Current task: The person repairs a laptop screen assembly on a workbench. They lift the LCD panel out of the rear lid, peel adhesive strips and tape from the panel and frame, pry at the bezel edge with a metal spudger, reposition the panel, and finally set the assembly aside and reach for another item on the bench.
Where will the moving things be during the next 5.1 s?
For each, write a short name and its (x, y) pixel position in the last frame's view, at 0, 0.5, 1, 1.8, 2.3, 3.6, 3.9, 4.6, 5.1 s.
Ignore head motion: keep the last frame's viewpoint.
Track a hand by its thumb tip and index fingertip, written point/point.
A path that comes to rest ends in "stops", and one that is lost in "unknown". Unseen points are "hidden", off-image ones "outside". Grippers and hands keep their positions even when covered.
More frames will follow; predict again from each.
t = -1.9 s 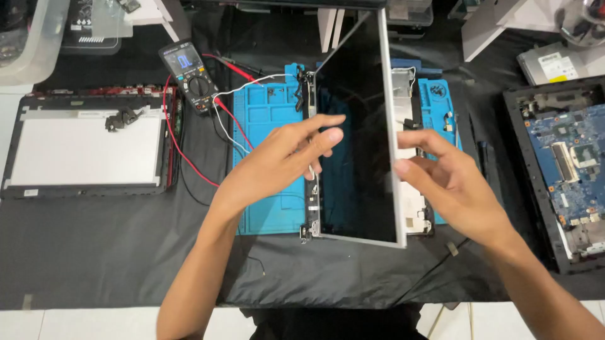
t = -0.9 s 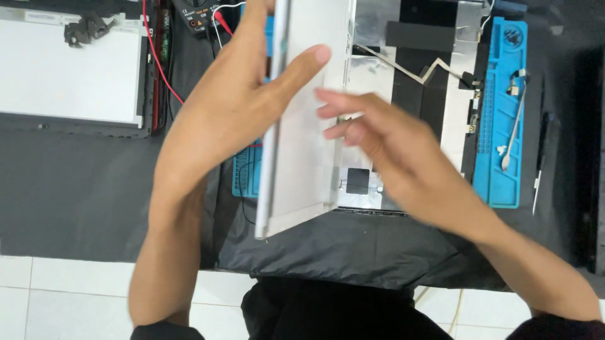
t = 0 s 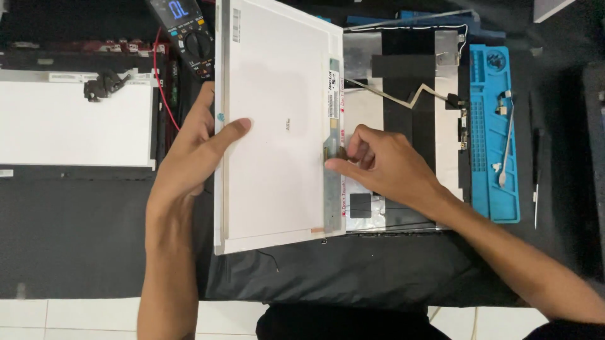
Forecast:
LCD panel with white back: (281, 127) (281, 128) (283, 125) (274, 114) (252, 113) outside outside outside outside
left hand: (247, 122)/(240, 82) (243, 124)/(239, 90) (242, 122)/(239, 84) (235, 109)/(233, 77) (203, 103)/(215, 73) (494, 204)/(493, 218) outside outside (581, 148)/(585, 134)
right hand: (334, 168)/(355, 163) (354, 154)/(363, 157) (354, 150)/(356, 134) (363, 53)/(366, 17) (375, 58)/(379, 22) outside outside outside outside

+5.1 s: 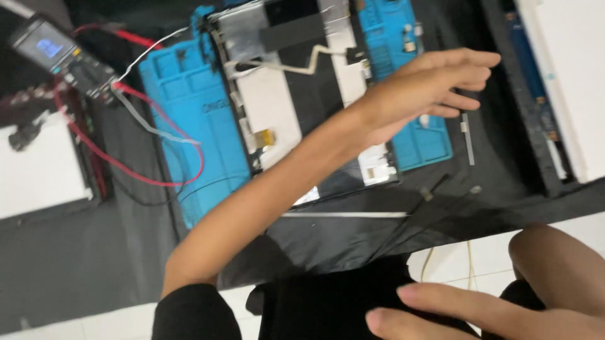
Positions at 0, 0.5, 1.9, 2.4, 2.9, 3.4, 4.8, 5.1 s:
metal hinge with long bracket: (345, 214) (345, 214) (247, 11) (213, 68) (170, 62) (186, 77) (277, 45) (334, 107)
left hand: (481, 69)/(499, 52) (271, 92)/(289, 70) outside (234, 62)/(232, 57) (242, 61)/(233, 53) (250, 59)/(251, 52) (248, 61)/(264, 43) (302, 115)/(334, 102)
right hand: (447, 317)/(383, 325) (410, 337)/(392, 310) (256, 32)/(261, 30) (278, 49)/(253, 8) (270, 85)/(243, 19) (275, 91)/(251, 40) (307, 76)/(306, 10) (364, 156)/(370, 112)

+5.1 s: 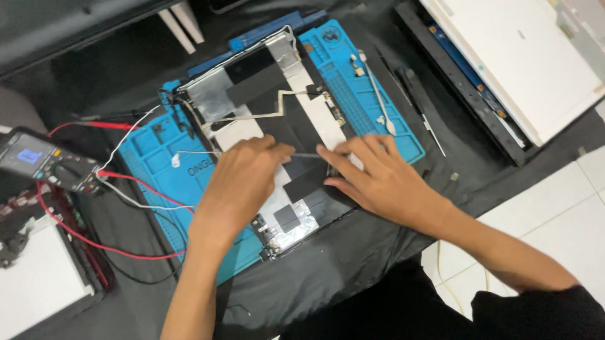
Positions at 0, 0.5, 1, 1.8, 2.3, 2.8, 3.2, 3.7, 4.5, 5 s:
metal hinge with long bracket: (291, 154) (419, 71) (399, 73) (386, 91) stops
metal hinge with long bracket: hidden hidden hidden (165, 104) (159, 104) (150, 104) (199, 185) (172, 137) (79, 187) (119, 207)
left hand: (266, 170)/(289, 151) (321, 156)/(330, 126) (298, 151)/(298, 126) (136, 115)/(128, 105) (140, 115)/(138, 111) (155, 113)/(155, 106) (173, 129)/(176, 123) (155, 130)/(155, 134) (170, 137)/(174, 133) (191, 133)/(191, 130)
right hand: (330, 188)/(321, 151) (430, 126)/(443, 108) (424, 117)/(432, 99) (185, 103)/(175, 96) (178, 91)/(174, 87) (177, 97)/(173, 90) (196, 140)/(191, 124) (218, 154)/(191, 121) (208, 149)/(175, 123) (201, 144)/(186, 127)

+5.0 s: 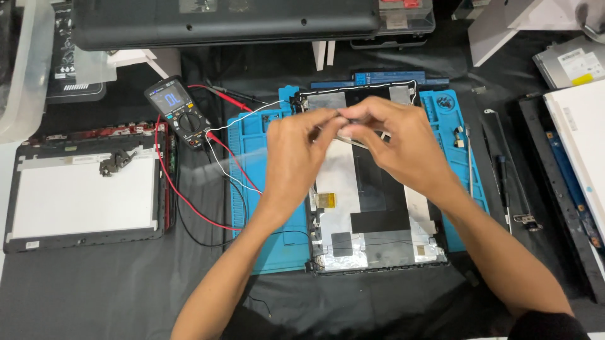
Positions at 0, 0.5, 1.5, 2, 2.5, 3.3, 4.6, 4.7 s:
metal hinge with long bracket: (260, 154) (251, 157) (445, 133) (524, 160) (505, 137) stops
metal tweezers: (489, 151) (489, 151) (489, 151) (489, 151) (489, 151) (491, 142) (502, 174) (502, 173)
left hand: (343, 122)/(342, 119) (326, 135)/(326, 123) (395, 169)/(406, 146) (360, 151)/(361, 130) (345, 145)/(344, 129) (358, 150)/(359, 143) (329, 144)/(339, 134) (331, 144)/(340, 134)
right hand: (344, 134)/(339, 114) (353, 126)/(348, 105) (486, 185)/(494, 175) (538, 215)/(555, 218) (498, 177)/(498, 171) (492, 154)/(502, 149) (490, 159)/(503, 154) (490, 159)/(503, 154)

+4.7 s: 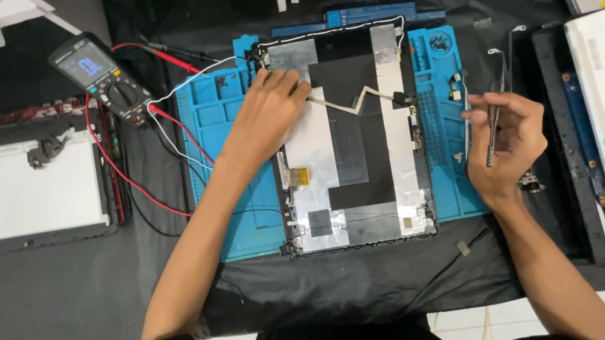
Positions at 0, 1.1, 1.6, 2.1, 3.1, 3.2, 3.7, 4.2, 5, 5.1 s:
metal tweezers: (494, 121) (507, 118) (508, 117) (508, 119) (494, 116) (496, 117) (492, 119) (482, 93) (468, 87) (467, 88)
thin zigzag ribbon cable: (356, 111) (377, 87) (370, 80) (361, 101) (347, 98) (345, 96) (351, 97) (374, 96) (341, 87) (341, 88)
left hand: (292, 102)/(301, 89) (364, 86)/(364, 82) (363, 93)/(372, 61) (355, 114)/(366, 86) (359, 155)/(353, 106) (361, 154)/(354, 106) (352, 138)/(352, 97) (384, 107)/(387, 89) (399, 102)/(401, 94) (398, 102)/(401, 94)
right hand: (480, 106)/(496, 99) (475, 109)/(485, 99) (476, 107)/(483, 99) (475, 107)/(482, 100) (468, 107)/(476, 102) (470, 106)/(477, 100) (470, 103)/(478, 97) (472, 94)/(466, 82) (453, 95)/(455, 87) (453, 96)/(456, 88)

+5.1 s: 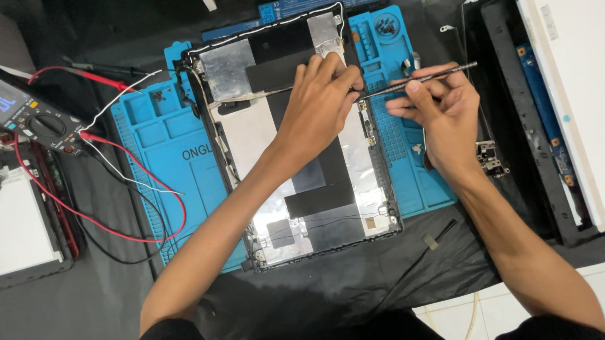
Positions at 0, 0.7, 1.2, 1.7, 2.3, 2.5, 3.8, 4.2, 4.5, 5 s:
metal tweezers: (418, 79) (425, 72) (423, 69) (435, 69) (440, 74) (434, 76) (413, 81) (420, 75) (421, 71) (426, 67)
thin zigzag ribbon cable: (288, 90) (299, 92) (293, 94) (299, 84) (297, 62) (295, 59) (306, 92) (307, 96) (308, 92) (280, 101)
left hand: (356, 96)/(357, 88) (223, 68)/(243, 57) (243, 91)/(250, 90) (294, 85)/(282, 84) (288, 64)/(277, 61) (290, 60)/(285, 52) (303, 63)/(292, 72) (306, 74)/(294, 74) (307, 80)/(295, 66) (219, 30)/(207, 25)
right hand: (412, 83)/(415, 75) (433, 75)/(431, 67) (436, 68)/(432, 75) (441, 63)/(439, 80) (440, 68)/(442, 74) (429, 73)/(436, 75) (404, 86)/(405, 74) (415, 72)/(411, 68) (422, 65)/(416, 63) (431, 61)/(424, 68)

